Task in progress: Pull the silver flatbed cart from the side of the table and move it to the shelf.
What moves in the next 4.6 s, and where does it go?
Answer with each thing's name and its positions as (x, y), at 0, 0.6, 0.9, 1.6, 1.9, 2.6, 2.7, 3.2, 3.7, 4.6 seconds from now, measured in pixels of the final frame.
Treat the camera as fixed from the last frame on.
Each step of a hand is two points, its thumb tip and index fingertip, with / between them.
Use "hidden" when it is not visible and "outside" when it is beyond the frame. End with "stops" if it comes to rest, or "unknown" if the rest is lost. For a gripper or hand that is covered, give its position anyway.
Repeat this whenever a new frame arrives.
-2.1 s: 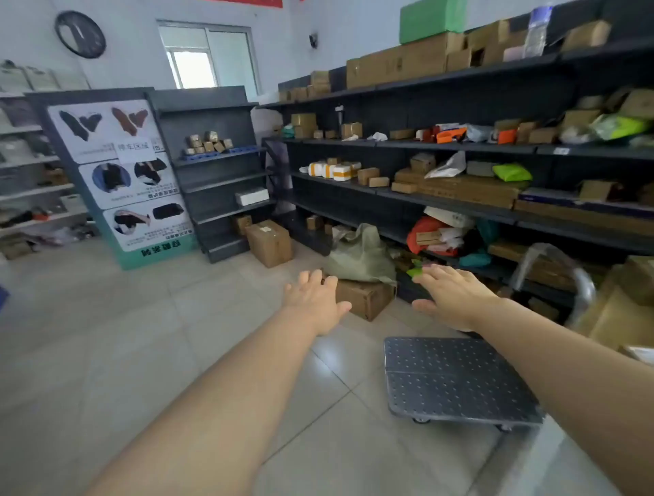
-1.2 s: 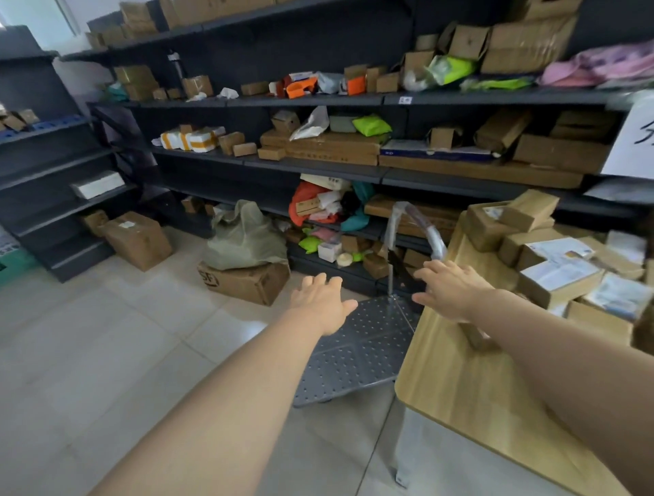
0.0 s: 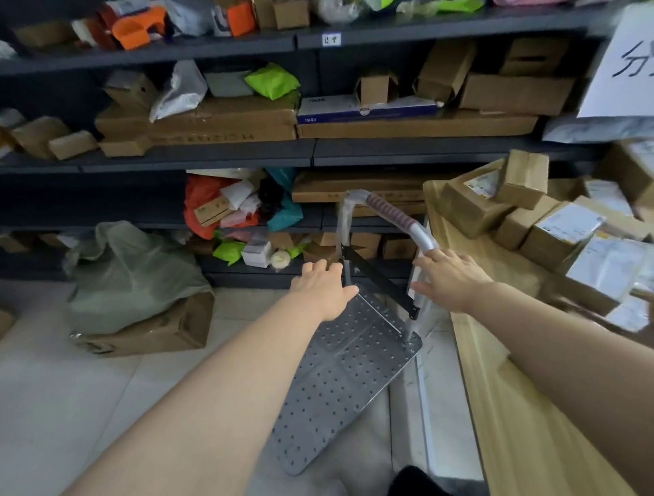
silver flatbed cart: (342, 366) (342, 366) (340, 365) (316, 400) (302, 409) (178, 465) (161, 470) (136, 495) outside (115, 470)
left hand: (355, 283)/(337, 262) (374, 240)/(365, 227) (369, 238)/(362, 226) (323, 299)/(318, 284) (307, 322)/(286, 312) (155, 486)/(126, 443) outside/(100, 471) outside outside outside
right hand: (410, 280)/(413, 259) (410, 238)/(414, 213) (395, 247)/(403, 222) (351, 324)/(347, 284) (338, 339)/(317, 322) (222, 413)/(203, 407) (177, 431)/(151, 411) outside outside outside

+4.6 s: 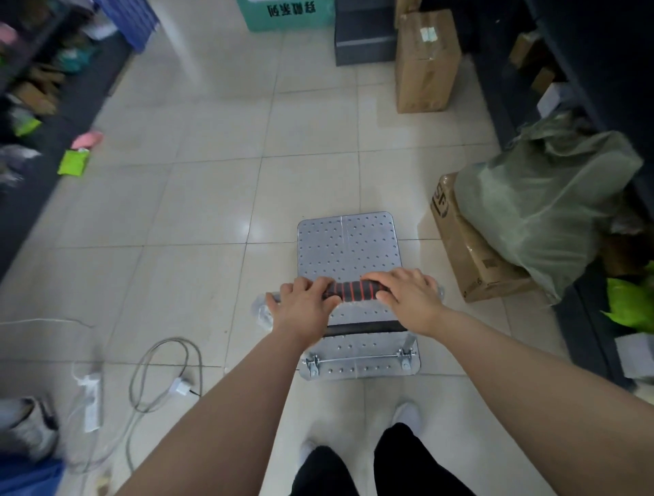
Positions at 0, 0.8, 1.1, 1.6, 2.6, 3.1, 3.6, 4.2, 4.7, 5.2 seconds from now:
silver flatbed cart: (354, 280) (352, 171) (346, 139) (340, 85) (289, 7) outside outside outside outside outside
left hand: (335, 292)/(331, 281) (351, 172)/(347, 168) (343, 136)/(339, 133) (331, 84)/(326, 84) (285, 10)/(281, 11) outside outside outside outside outside
right hand: (380, 286)/(362, 274) (385, 166)/(376, 152) (375, 128)/(366, 119) (358, 75)/(349, 68) (304, 0)/outside outside outside outside outside outside

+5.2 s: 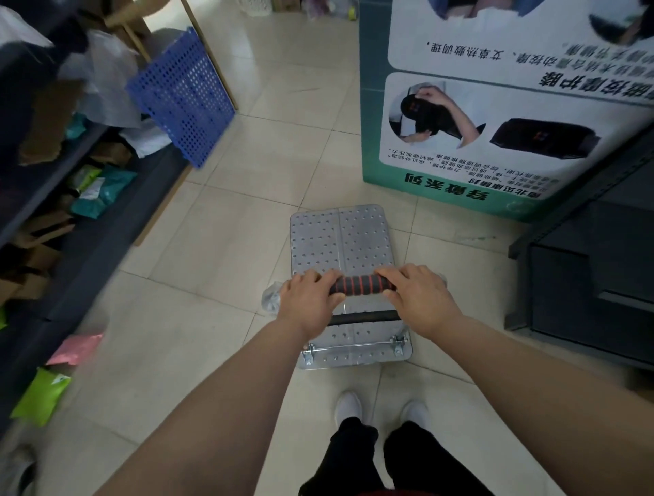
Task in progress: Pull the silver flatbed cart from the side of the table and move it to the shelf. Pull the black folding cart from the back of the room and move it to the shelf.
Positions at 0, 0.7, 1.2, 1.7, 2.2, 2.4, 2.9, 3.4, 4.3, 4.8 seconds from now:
silver flatbed cart: (347, 277) (370, 268) (358, 279) (358, 279) hidden hidden hidden hidden hidden hidden
left hand: (341, 288)/(339, 271) (350, 288)/(344, 260) (455, 331)/(464, 311) outside unknown
right hand: (387, 286)/(380, 265) (394, 290)/(387, 261) (506, 376)/(516, 349) outside unknown

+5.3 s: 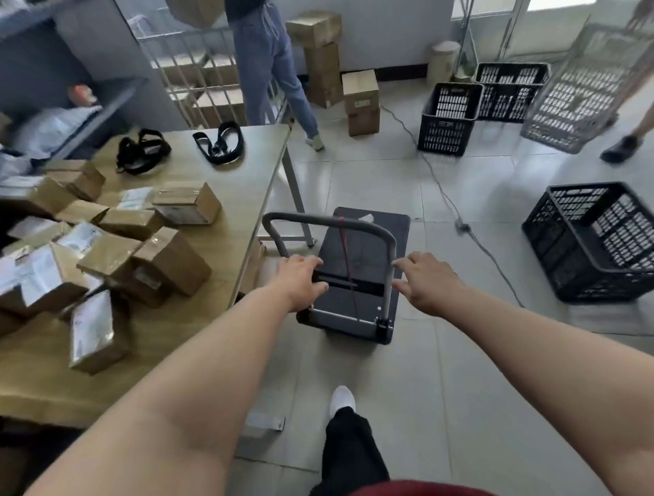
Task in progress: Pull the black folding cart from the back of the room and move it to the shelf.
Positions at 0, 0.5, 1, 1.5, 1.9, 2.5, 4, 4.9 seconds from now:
black folding cart: (358, 270) (357, 265) (361, 273) (369, 303) (371, 329) (371, 380) outside outside
left hand: (327, 282)/(319, 258) (298, 217)/(298, 210) (315, 232)/(316, 233) (339, 298)/(339, 296) (339, 363)/(339, 355) outside/(306, 487) outside unknown
right hand: (392, 277)/(395, 260) (341, 227)/(345, 219) (365, 239)/(360, 235) (405, 303)/(392, 291) (410, 371)/(400, 351) outside unknown

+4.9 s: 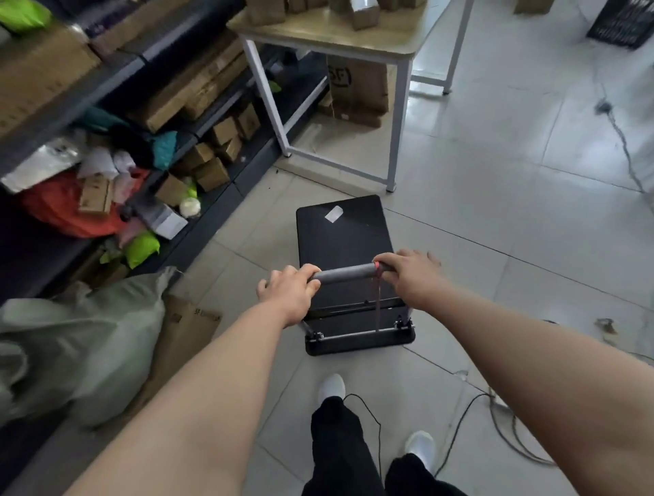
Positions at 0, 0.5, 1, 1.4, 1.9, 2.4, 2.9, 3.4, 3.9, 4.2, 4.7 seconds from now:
black folding cart: (349, 267) (311, 253) (317, 211) (345, 179) (345, 158) (371, 154) (403, 185) (378, 235) (306, 292) (262, 319) (216, 401)
left hand: (315, 277)/(316, 272) (280, 267)/(281, 263) (285, 223)/(286, 221) (333, 193)/(328, 194) (341, 170)/(334, 175) (385, 165)/(375, 173) (437, 190)/(428, 204) (411, 238)/(405, 251) (331, 290)/(330, 301) (290, 318)/(291, 329) (237, 402)/(241, 413)
right hand: (382, 264)/(373, 260) (342, 244)/(333, 240) (342, 198)/(333, 198) (374, 156)/(362, 161) (373, 133)/(361, 138) (390, 123)/(377, 133) (407, 148)/(397, 162) (370, 195)/(364, 210) (289, 246)/(285, 262) (242, 281)/(241, 296) (179, 363)/(180, 381)

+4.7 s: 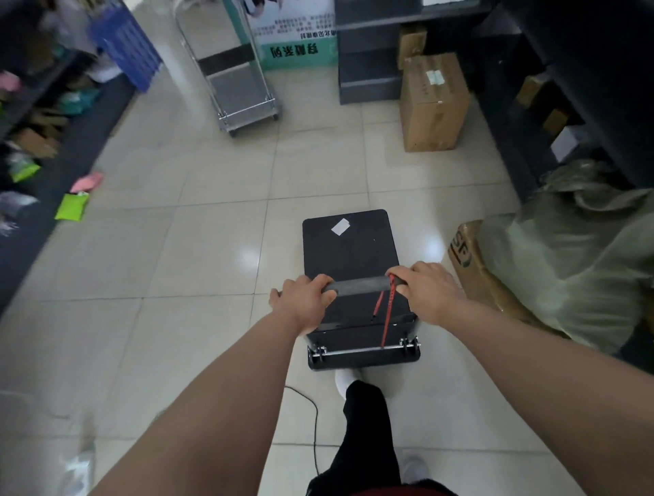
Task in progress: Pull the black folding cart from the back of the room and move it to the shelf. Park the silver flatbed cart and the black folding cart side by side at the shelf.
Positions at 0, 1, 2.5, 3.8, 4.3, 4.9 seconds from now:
black folding cart: (356, 280) (309, 129) (256, 56) (307, 165) stops
left hand: (328, 287)/(328, 285) (287, 132)/(288, 138) (238, 61)/(242, 67) (156, 32)/(156, 34) (160, 6)/(162, 7) outside
right hand: (400, 281)/(390, 272) (336, 125)/(329, 125) (275, 57)/(272, 56) (199, 30)/(206, 32) (185, 4)/(192, 5) outside

